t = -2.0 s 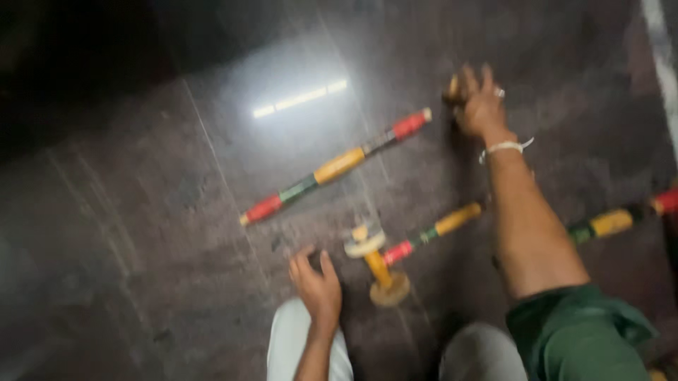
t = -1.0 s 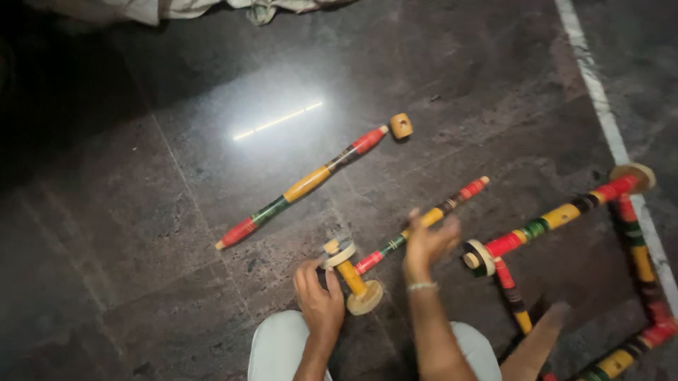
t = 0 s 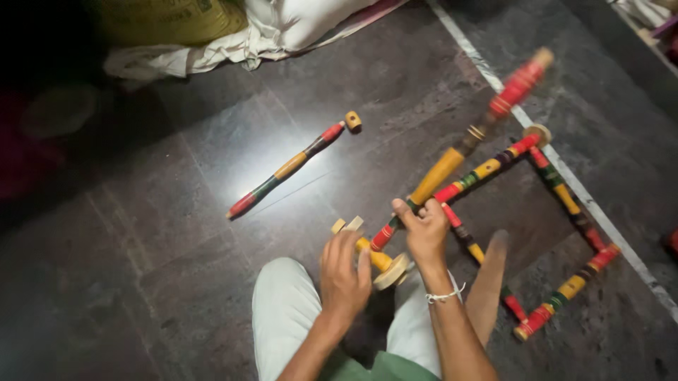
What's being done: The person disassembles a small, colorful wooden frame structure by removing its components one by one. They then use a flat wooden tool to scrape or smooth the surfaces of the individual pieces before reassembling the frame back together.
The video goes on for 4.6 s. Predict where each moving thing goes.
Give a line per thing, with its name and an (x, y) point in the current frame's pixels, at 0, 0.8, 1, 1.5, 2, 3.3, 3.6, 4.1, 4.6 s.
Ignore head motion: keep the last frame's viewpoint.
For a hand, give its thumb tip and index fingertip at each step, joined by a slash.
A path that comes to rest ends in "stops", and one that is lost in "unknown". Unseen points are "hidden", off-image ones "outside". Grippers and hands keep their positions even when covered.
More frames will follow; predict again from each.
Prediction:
slim multicolored striped wooden rod: (439, 176) (418, 205) (410, 214) (410, 216) (428, 220) (425, 219) (426, 216) (387, 218) (384, 227)
short yellow axle with two wooden wheels: (373, 254) (455, 257) (450, 255) (444, 254) (455, 270) (449, 264) (445, 280) (401, 272) (413, 272)
flat wooden paddle tool: (486, 291) (486, 285) (479, 290) (485, 282) (424, 205) (390, 223) (402, 205) (381, 210) (367, 210)
left hand: (365, 250)/(358, 232) (388, 204)/(388, 183) (384, 209)/(383, 195) (382, 212)/(385, 194) (399, 209)/(399, 191) (400, 211)/(396, 196) (409, 207)/(381, 199) (384, 189)/(368, 190) (379, 191)/(373, 198)
right hand: (396, 200)/(407, 204) (480, 308)/(511, 314) (457, 334)/(474, 342) (475, 327)/(480, 330) (408, 272)/(411, 275) (391, 271)/(388, 272) (399, 266)/(395, 277) (377, 274)/(376, 284) (374, 276)/(374, 275)

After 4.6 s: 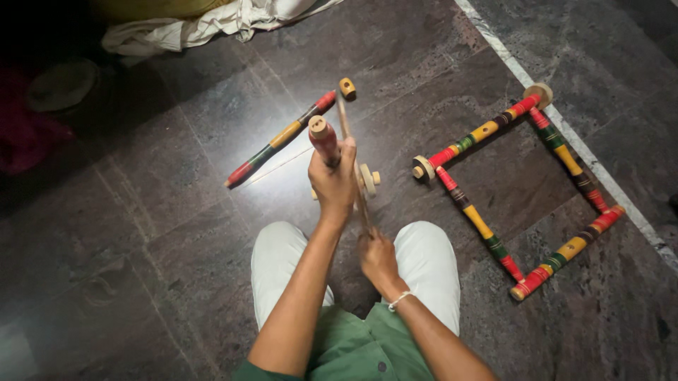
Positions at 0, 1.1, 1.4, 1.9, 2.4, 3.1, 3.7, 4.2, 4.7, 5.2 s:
slim multicolored striped wooden rod: (331, 157) (327, 152) (323, 143) (331, 166) (350, 174) (345, 171) (342, 165) (342, 164) (341, 163) (330, 157)
short yellow axle with two wooden wheels: (344, 186) (352, 185) (350, 193) (347, 208) (344, 207) (349, 197) (346, 192) (348, 190) (348, 192) (341, 190)
flat wooden paddle tool: (355, 175) (353, 178) (358, 183) (376, 184) (376, 182) (366, 185) (358, 199) (356, 193) (355, 186) (353, 196)
left hand: (351, 144)/(346, 151) (347, 146)/(342, 155) (341, 145)/(330, 130) (359, 160)/(339, 167) (366, 180)/(352, 172) (363, 176)/(346, 173) (363, 166)/(347, 168) (362, 166)/(346, 171) (361, 166)/(344, 173) (349, 156)/(332, 158)

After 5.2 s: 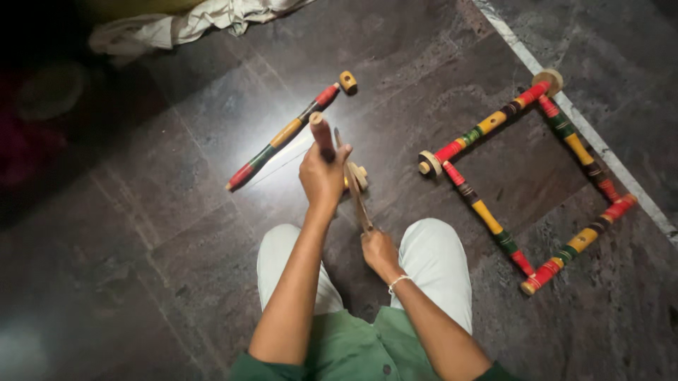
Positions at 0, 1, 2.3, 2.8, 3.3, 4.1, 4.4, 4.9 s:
slim multicolored striped wooden rod: (328, 151) (334, 164) (339, 152) (340, 151) (342, 148) (303, 156) (304, 159) (307, 210)
flat wooden paddle tool: (354, 188) (356, 186) (354, 188) (356, 180) (355, 185) (366, 181) (375, 183) (366, 182)
left hand: (348, 150)/(331, 153) (357, 160)/(334, 160) (361, 157)/(347, 166) (363, 154)/(345, 163) (364, 155)/(346, 164) (319, 146)/(310, 140) (322, 158)/(317, 162) (319, 198)/(307, 199)

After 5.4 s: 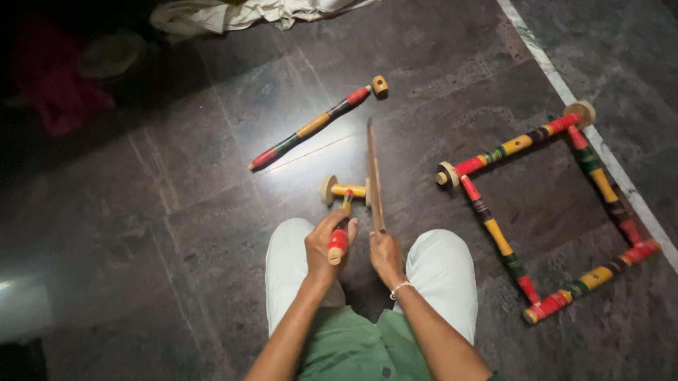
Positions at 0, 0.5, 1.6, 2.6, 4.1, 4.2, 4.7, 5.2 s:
slim multicolored striped wooden rod: (342, 224) (342, 220) (338, 220) (338, 206) (300, 180) (304, 181) (315, 171) (341, 162)
short yellow axle with two wooden wheels: (349, 192) (347, 198) (342, 204) (344, 211) (351, 223) stops
flat wooden paddle tool: (375, 183) (354, 188) (346, 192) (350, 211) (424, 176) (421, 177) (417, 174) (420, 167)
left hand: (354, 222)/(345, 213) (357, 206)/(350, 203) (352, 203)/(346, 203) (350, 181)/(339, 199) (252, 181)/(258, 186) (254, 180)/(263, 186) (273, 177)/(280, 183) (306, 174)/(313, 178)
right hand: (373, 232)/(376, 237) (366, 237)/(369, 234) (364, 246)/(365, 241) (369, 252)/(368, 242) (421, 210)/(436, 208) (413, 216)/(432, 214) (407, 218)/(428, 212) (366, 170)/(362, 175)

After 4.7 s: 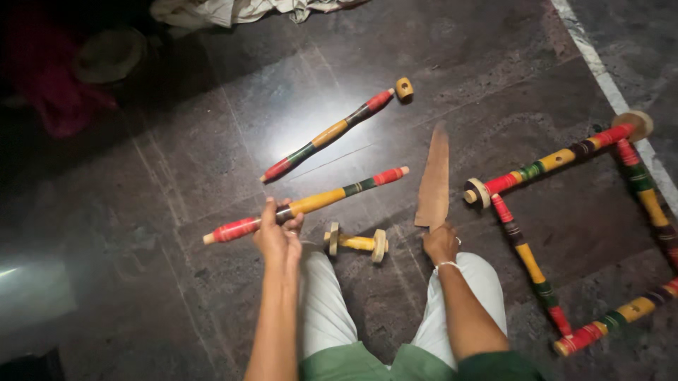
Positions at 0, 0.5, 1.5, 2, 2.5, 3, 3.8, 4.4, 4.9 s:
slim multicolored striped wooden rod: (316, 201) (351, 193) (362, 169) (360, 168) (358, 162) stops
short yellow axle with two wooden wheels: (356, 242) (356, 242) (356, 242) (356, 242) (356, 242) (358, 239) (390, 216) (401, 220) (408, 233)
left hand: (269, 201)/(278, 206) (308, 194)/(316, 197) (351, 248)/(348, 238) (349, 248)/(347, 238) (348, 252)/(345, 241) (342, 257)/(337, 245) (350, 214)/(337, 197) (347, 227)/(345, 205) (346, 245)/(344, 224)
right hand: (421, 234)/(445, 227) (376, 193)/(371, 196) (364, 157)/(366, 166) (365, 154)/(369, 167) (375, 244)/(396, 218) (372, 251)/(388, 218) (406, 234)/(419, 200) (425, 242)/(437, 208) (460, 249)/(457, 224)

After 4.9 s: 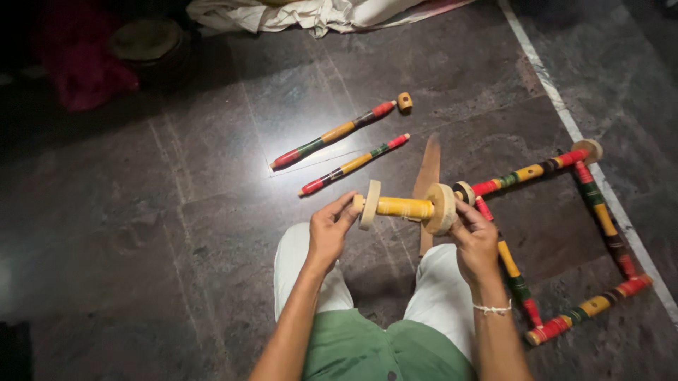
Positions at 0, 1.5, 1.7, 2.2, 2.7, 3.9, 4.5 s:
short yellow axle with two wooden wheels: (405, 208) (388, 216) (391, 216) (400, 222) (391, 218) (422, 152) (420, 150)
left hand: (358, 207)/(355, 193) (348, 213)/(353, 219) (352, 214)/(354, 217) (376, 220)/(378, 218) (347, 213)/(353, 209) (356, 221)/(357, 226) (362, 229)/(359, 231)
right hand: (450, 214)/(447, 197) (429, 208)/(413, 204) (427, 209)/(411, 205) (417, 213)/(401, 209) (420, 212)/(407, 206) (446, 162)/(436, 158) (441, 159)/(429, 162)

